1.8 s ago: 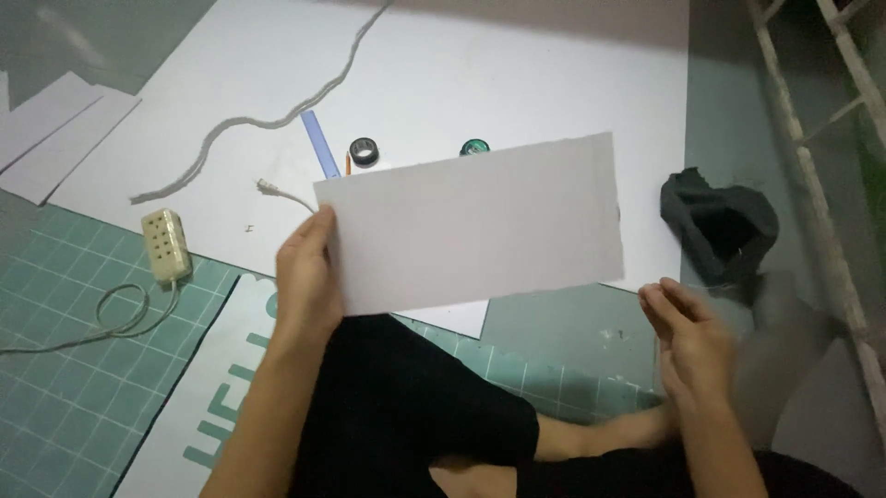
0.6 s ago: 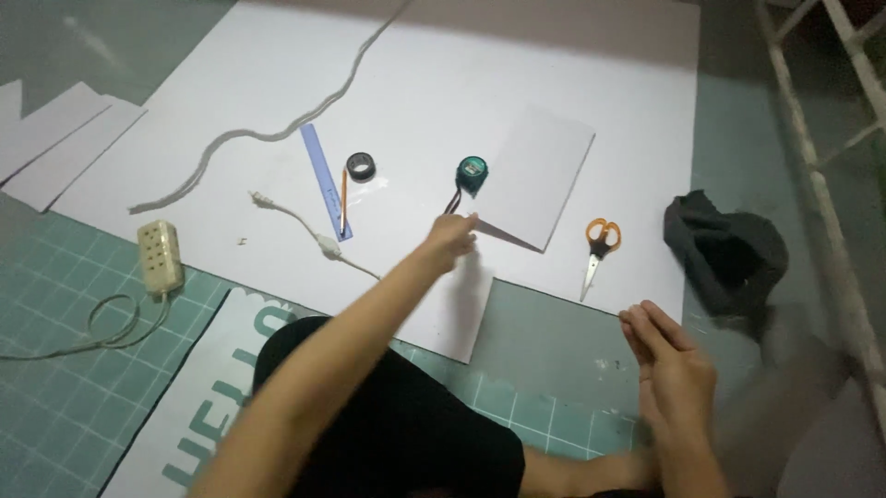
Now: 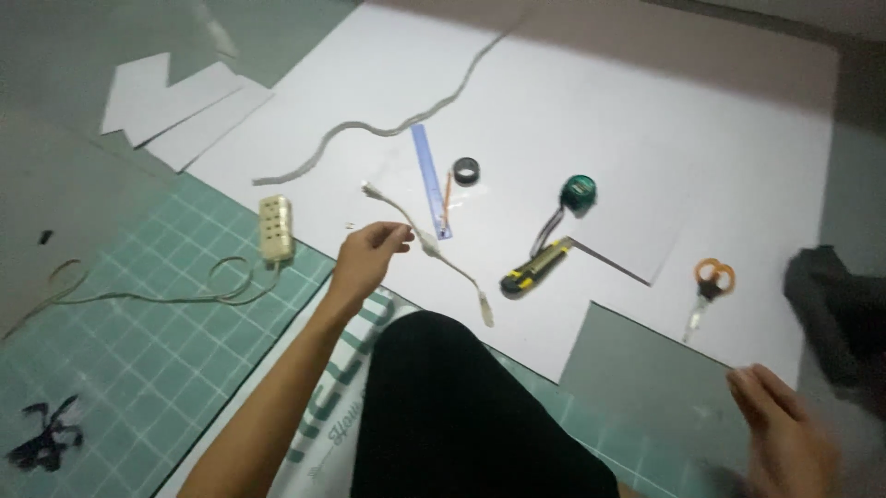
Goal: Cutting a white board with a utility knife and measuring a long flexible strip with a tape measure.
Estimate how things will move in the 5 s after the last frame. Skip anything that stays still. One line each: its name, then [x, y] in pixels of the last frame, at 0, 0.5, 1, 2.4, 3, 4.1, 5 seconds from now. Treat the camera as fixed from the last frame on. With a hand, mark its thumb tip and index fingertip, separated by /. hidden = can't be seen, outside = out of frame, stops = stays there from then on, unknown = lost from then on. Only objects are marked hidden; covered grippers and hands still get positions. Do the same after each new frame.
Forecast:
long flexible white strip: [401, 129] [401, 129] [402, 136] [589, 162] [625, 198] [511, 129] [639, 176]
green and black tape measure: [577, 192] [577, 192] [577, 192] [577, 192] [577, 192] [561, 206] [793, 409]
left hand: [403, 232]/[408, 233] [325, 207]/[306, 197] [314, 193]/[305, 185] [626, 248]/[641, 245] [635, 335]/[638, 336] [455, 194]/[458, 182] [692, 352]/[651, 314]
right hand: [753, 383]/[756, 381] [742, 386]/[746, 384] [765, 356]/[742, 377] [731, 389]/[670, 364] [660, 417]/[655, 394] [551, 218]/[573, 189] [773, 393]/[764, 386]

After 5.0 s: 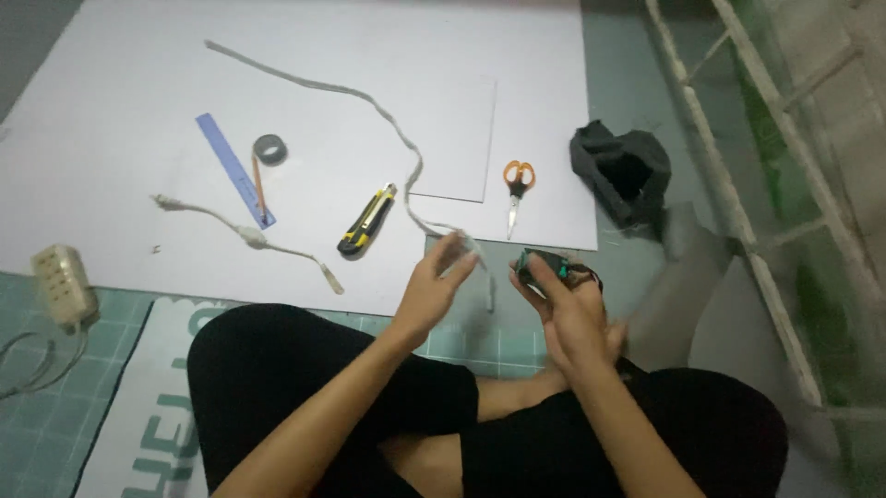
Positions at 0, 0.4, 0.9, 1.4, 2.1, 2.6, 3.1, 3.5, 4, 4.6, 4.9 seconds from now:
green and black tape measure: [543, 268] [517, 279] [490, 302] [484, 292] [492, 304] [454, 303] [483, 303] [512, 283] [522, 285] [562, 290] [560, 295]
left hand: [478, 254]/[456, 235] [492, 269]/[494, 262] [484, 267]/[490, 272] [468, 256]/[475, 261] [463, 253]/[479, 245] [465, 277]/[485, 269] [460, 291]/[483, 276] [485, 286]/[484, 257] [440, 252]/[443, 247] [363, 218]/[371, 214] [342, 203]/[372, 209]
right hand: [536, 262]/[532, 260] [485, 301]/[515, 261] [544, 257]/[474, 294] [481, 329]/[485, 278] [510, 317]/[493, 280] [504, 274]/[523, 266] [512, 271]/[472, 291] [522, 283]/[501, 256] [528, 286]/[518, 262] [565, 289]/[542, 267] [556, 280]/[538, 271]

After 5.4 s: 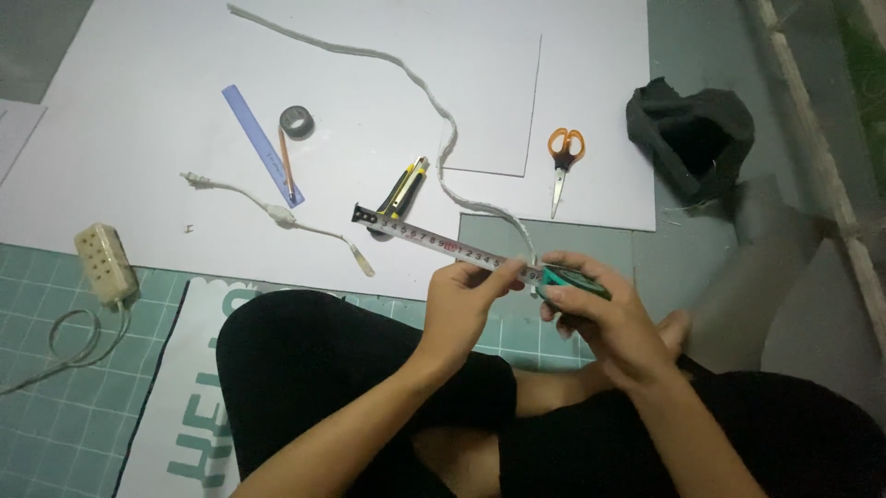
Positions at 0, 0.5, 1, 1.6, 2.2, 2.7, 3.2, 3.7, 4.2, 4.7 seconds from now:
green and black tape measure: [570, 286] [561, 288] [557, 292] [551, 290] [545, 289] [550, 291] stops
left hand: [520, 263]/[518, 271] [506, 257]/[509, 256] [504, 256]/[504, 258] stops
right hand: [551, 291]/[545, 258] [543, 300]/[545, 243] [549, 291]/[543, 250] [555, 280]/[537, 256] [551, 280]/[531, 260] [558, 278]/[536, 251] [558, 282]/[537, 259] [563, 278]/[540, 253] stops

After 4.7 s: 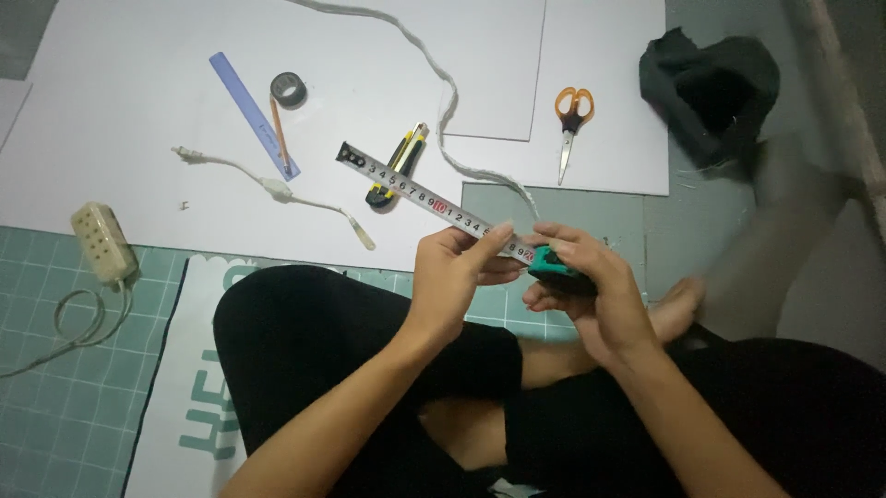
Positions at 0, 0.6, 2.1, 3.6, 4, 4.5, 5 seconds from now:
green and black tape measure: [558, 268] [560, 268] [561, 268] [577, 262] [593, 261] [584, 266] [591, 264]
left hand: [504, 231]/[502, 237] [503, 227]/[502, 229] [502, 226]/[503, 228] [444, 173]/[443, 182] [348, 132]/[364, 147] [546, 262]/[532, 252] [438, 174]/[435, 188]
right hand: [568, 243]/[541, 229] [571, 239]/[544, 229] [572, 234]/[543, 232] [588, 234]/[555, 224] [598, 232]/[568, 228] [587, 239]/[568, 231] [595, 237]/[569, 227]

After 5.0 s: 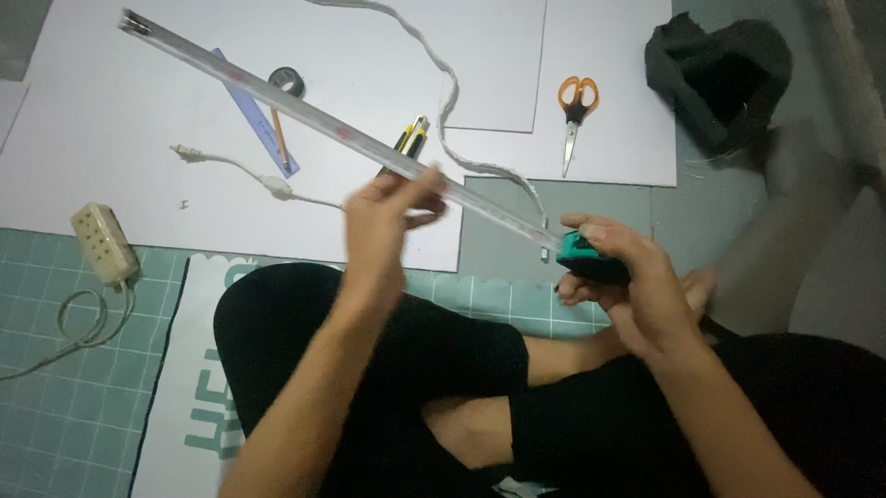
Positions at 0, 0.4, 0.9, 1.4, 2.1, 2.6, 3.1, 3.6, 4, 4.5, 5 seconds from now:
green and black tape measure: [591, 257] [590, 257] [576, 260] [601, 255] [589, 256] [608, 254] [619, 244] [592, 255] [613, 254] [612, 249] [594, 257]
left hand: [433, 170]/[431, 184] [427, 163]/[439, 185] [545, 242]/[535, 254] [371, 140]/[365, 156] [553, 250]/[539, 250] [425, 174]/[419, 189] [395, 168]/[397, 170] [562, 252]/[550, 255] [448, 187]/[445, 199] [462, 210]/[469, 213] [525, 239]/[529, 247]
right hand: [595, 229]/[569, 220] [589, 231]/[571, 218] [573, 236]/[556, 220] [605, 228]/[580, 210] [587, 233]/[571, 210] [610, 228]/[586, 206] [619, 223]/[603, 199] [579, 239]/[573, 213] [617, 233]/[598, 210] [611, 234]/[589, 205] [587, 248]/[569, 216]

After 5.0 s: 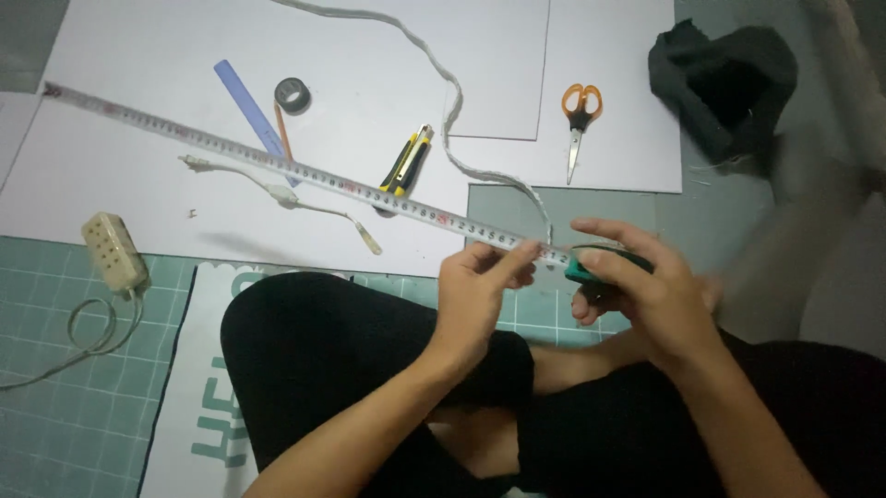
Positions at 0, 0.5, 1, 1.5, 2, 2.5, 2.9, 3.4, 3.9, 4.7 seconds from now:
green and black tape measure: [598, 268] [622, 263] [625, 259] [637, 261] [614, 262] [617, 263] [623, 259] [601, 271] [618, 267] [637, 268]
left hand: [530, 249]/[533, 257] [415, 185]/[421, 199] [543, 265]/[550, 252] [417, 184]/[420, 197] [532, 253]/[532, 253] [474, 217]/[483, 233] [500, 239]/[506, 231] [525, 240]/[525, 258] [469, 212]/[471, 228] [431, 197]/[437, 209]
right hand: [591, 259]/[573, 227] [619, 248]/[595, 216] [620, 243]/[597, 210] [640, 248]/[609, 217] [608, 256]/[590, 219] [613, 250]/[590, 220] [617, 246]/[599, 213] [589, 256]/[577, 232] [604, 253]/[596, 220] [637, 257]/[601, 248]

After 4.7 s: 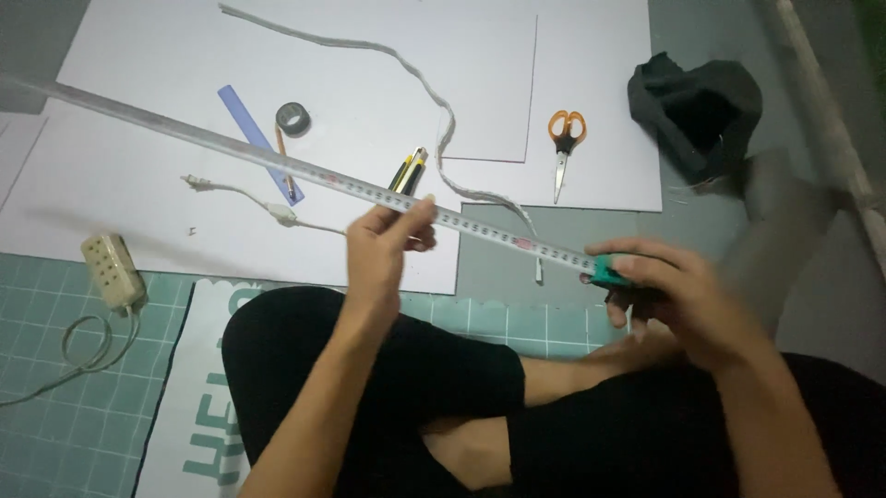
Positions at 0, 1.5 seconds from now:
green and black tape measure: [622, 274] [668, 263]
left hand: [428, 206]/[434, 218] [524, 282]/[537, 266]
right hand: [622, 264]/[588, 257] [646, 231]/[652, 246]

